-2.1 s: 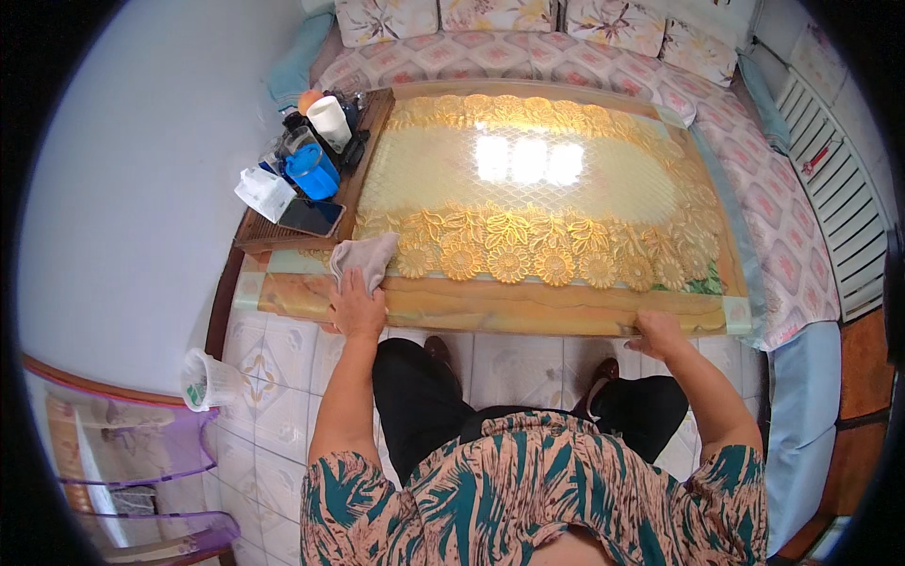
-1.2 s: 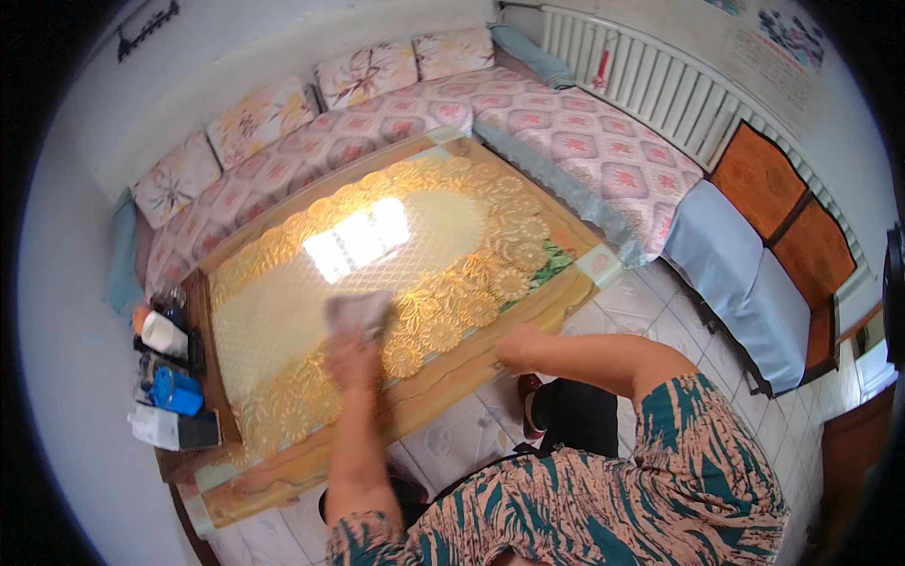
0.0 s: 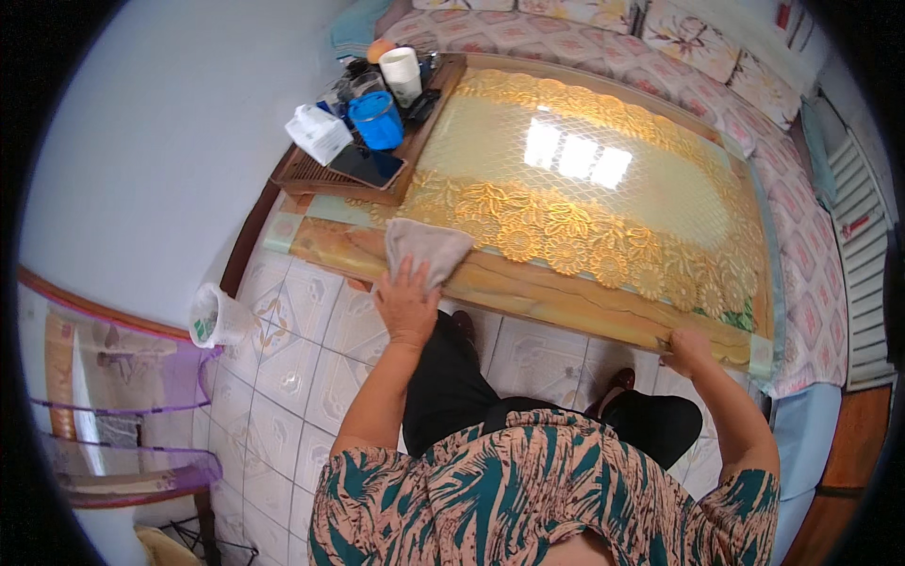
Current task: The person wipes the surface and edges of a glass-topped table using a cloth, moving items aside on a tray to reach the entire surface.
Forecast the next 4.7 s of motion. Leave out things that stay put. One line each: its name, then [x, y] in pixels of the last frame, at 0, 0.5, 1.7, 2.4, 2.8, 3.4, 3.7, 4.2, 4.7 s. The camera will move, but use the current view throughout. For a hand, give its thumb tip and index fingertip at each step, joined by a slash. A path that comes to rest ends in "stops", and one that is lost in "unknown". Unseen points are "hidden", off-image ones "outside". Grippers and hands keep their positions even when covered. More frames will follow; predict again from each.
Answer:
pale gray cleaning cloth: [426, 250] [317, 222] [442, 250] [505, 192] [697, 273] [446, 199] [435, 178] [506, 113] [707, 165]
left hand: [433, 292]/[426, 262] [333, 248]/[317, 232] [448, 292]/[441, 255] [523, 224]/[503, 194] [686, 305]/[699, 278] [460, 229]/[448, 202] [457, 199]/[436, 180] [528, 131]/[505, 115] [712, 191]/[704, 165]
right hand: [663, 363]/[675, 352] [672, 368]/[683, 353] [656, 362]/[675, 346] [693, 318]/[715, 311] [693, 323]/[714, 315] [692, 320]/[713, 313] [696, 322]/[716, 314] [696, 330]/[717, 317] [694, 332]/[708, 319]

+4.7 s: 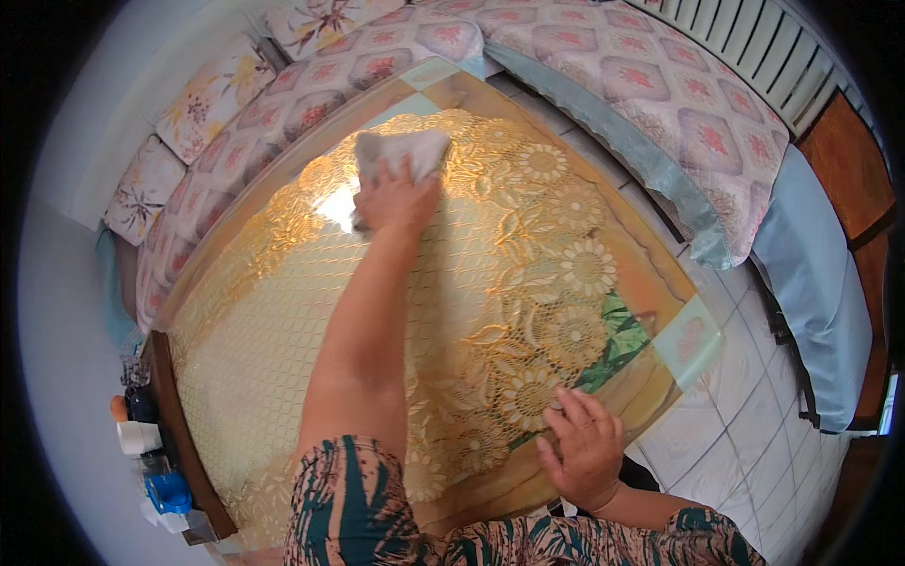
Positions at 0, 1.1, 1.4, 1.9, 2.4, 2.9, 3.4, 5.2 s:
pale gray cleaning cloth: [400, 156] [307, 433] [285, 477] [331, 498] [282, 525] [230, 541] [216, 536] [347, 466]
left hand: [436, 178]/[401, 156] [337, 464]/[311, 436] [321, 488]/[291, 472] [366, 520]/[336, 503] [314, 543]/[285, 531] [252, 550]/[234, 544] [232, 540]/[218, 536] [360, 498]/[334, 476]
right hand: [547, 440]/[553, 412] [553, 449]/[569, 444] [554, 512]/[558, 510] [602, 507]/[595, 515] [590, 487]/[584, 496] [612, 487]/[605, 491] [632, 490]/[628, 488] [563, 510]/[565, 514]

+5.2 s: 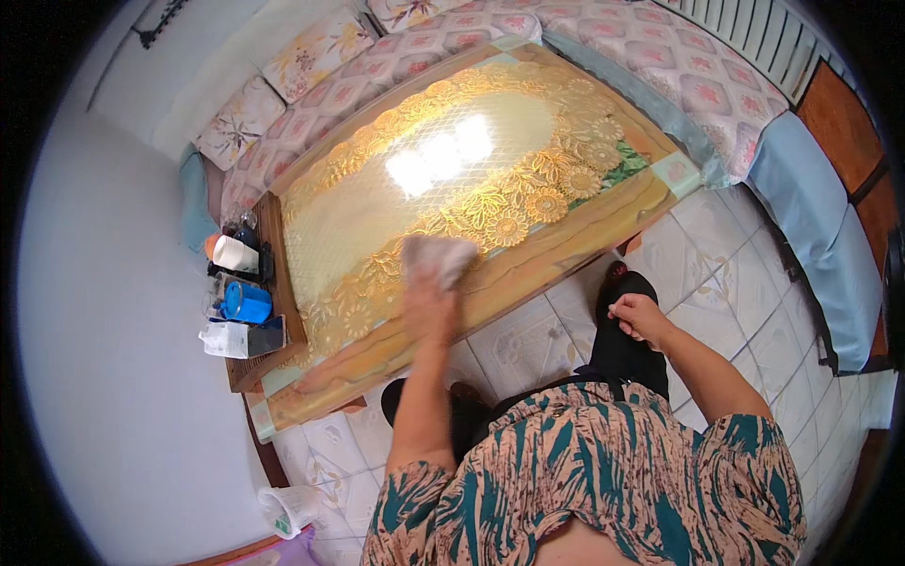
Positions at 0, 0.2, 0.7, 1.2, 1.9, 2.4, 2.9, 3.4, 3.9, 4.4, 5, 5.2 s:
pale gray cleaning cloth: [438, 262] [351, 333] [507, 253] [476, 256] [597, 195] [479, 258] [440, 204] [665, 176] [555, 192] [573, 200] [604, 130] [498, 187]
left hand: [440, 297]/[425, 271] [378, 351]/[353, 337] [500, 258]/[483, 249] [472, 289]/[473, 277] [438, 288]/[412, 271] [422, 277]/[396, 274] [427, 284]/[395, 281] [437, 278]/[399, 275] [484, 258]/[459, 238] [487, 261]/[462, 241] stops
right hand: [605, 307]/[608, 317] [611, 310]/[612, 318] [551, 285]/[557, 256] [495, 291]/[480, 270] [613, 232]/[605, 215] [504, 295]/[486, 281] [463, 228]/[448, 213] [658, 212]/[654, 193] [572, 227]/[565, 214] [578, 245]/[572, 224] [604, 165]/[599, 147] [515, 230]/[501, 216]

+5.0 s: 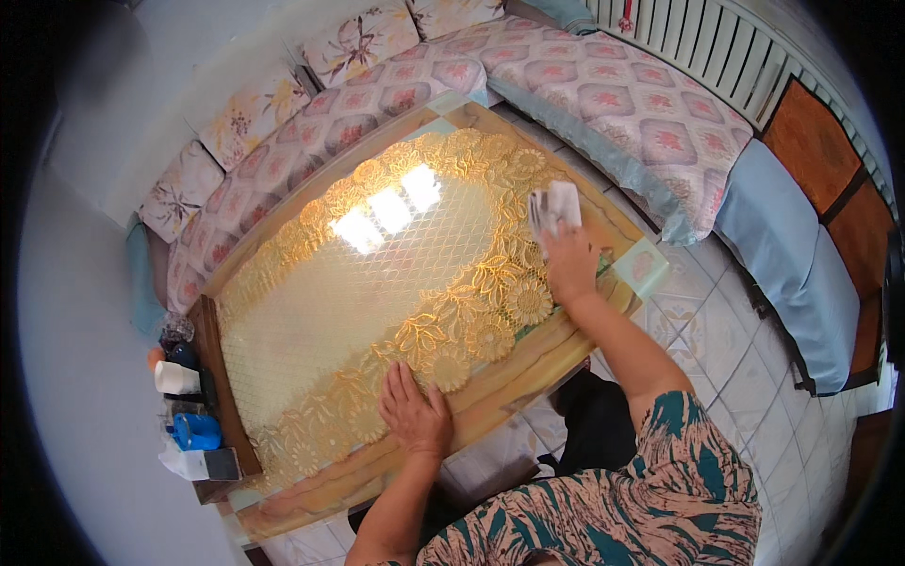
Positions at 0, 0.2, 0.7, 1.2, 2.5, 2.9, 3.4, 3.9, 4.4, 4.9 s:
pale gray cleaning cloth: [554, 212] [435, 300] [417, 195] [532, 206] [607, 293] [389, 428] [401, 316] [546, 205] [622, 270] [525, 331]
left hand: [433, 388]/[403, 366] [433, 387]/[403, 366] [430, 400]/[399, 375] [430, 391]/[399, 367] [343, 437]/[311, 427] [344, 445]/[316, 440] [343, 449]/[313, 441] [336, 459]/[310, 450] [337, 452]/[309, 443] [338, 442]/[310, 436]
right hand: [555, 254]/[549, 233] [457, 348]/[441, 333] [424, 220]/[413, 204] [534, 238]/[535, 223] [606, 339]/[596, 315] [430, 454]/[407, 445] [429, 347]/[413, 331] [564, 240]/[547, 223] [617, 316]/[611, 293] [557, 368]/[536, 350]

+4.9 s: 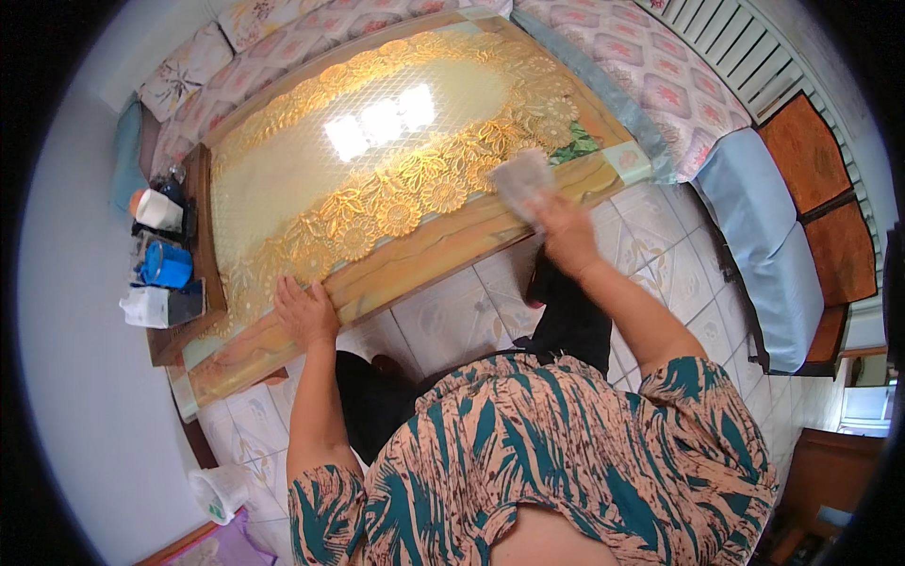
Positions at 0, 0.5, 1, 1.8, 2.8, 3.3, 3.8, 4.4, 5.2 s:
pale gray cleaning cloth: [522, 184] [427, 227] [569, 143] [615, 124] [519, 108] [464, 105] [644, 156] [443, 202] [399, 260]
left hand: [314, 283]/[286, 275] [315, 281]/[288, 272] [323, 277]/[293, 267] [416, 242]/[393, 218] [413, 248]/[391, 223] [415, 251]/[394, 224] [419, 248]/[397, 222] [420, 262]/[406, 248] [400, 275]/[365, 262]
right hand: [546, 225]/[529, 203] [467, 261]/[442, 249] [567, 188]/[565, 168] [602, 158]/[601, 141] [528, 151]/[517, 133] [469, 125]/[465, 113] [630, 186]/[634, 169] [444, 247]/[440, 217] [418, 296]/[401, 260]

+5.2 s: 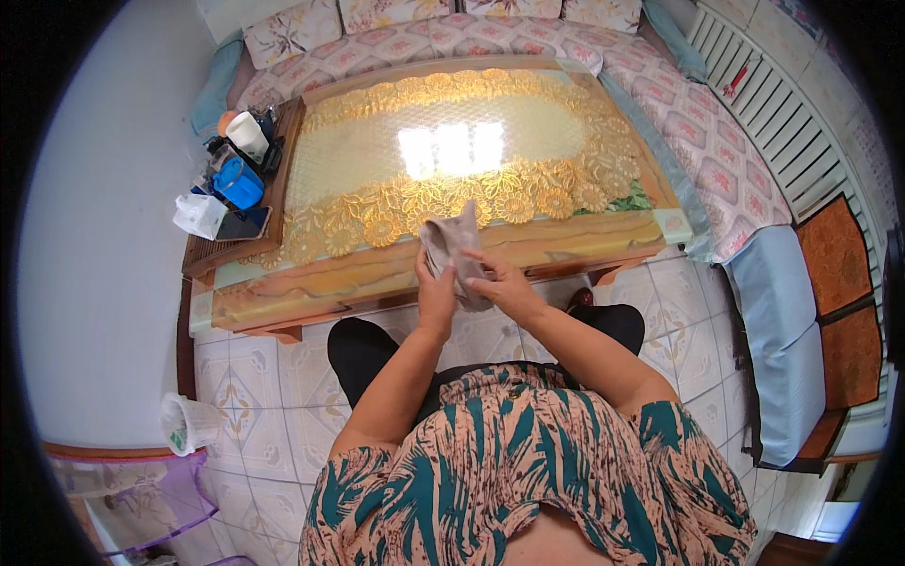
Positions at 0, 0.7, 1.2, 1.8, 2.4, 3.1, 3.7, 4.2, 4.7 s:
pale gray cleaning cloth: [457, 252] [453, 257] [456, 235] [373, 209] [306, 269] [193, 308] [237, 300] [323, 267] [298, 230]
left hand: [453, 267]/[422, 248] [437, 277]/[424, 248] [472, 269]/[444, 242] [369, 238]/[362, 217] [306, 307]/[301, 282] [206, 327]/[201, 321] [247, 329]/[237, 312] [329, 302]/[318, 274] [305, 254]/[295, 242]
right hand: [468, 286]/[460, 251] [479, 282]/[477, 254] [490, 289]/[495, 249] [541, 280]/[547, 229] [554, 263]/[557, 222] [556, 275]/[558, 226] [551, 271]/[552, 228] [539, 269]/[541, 221] [580, 278]/[592, 229]

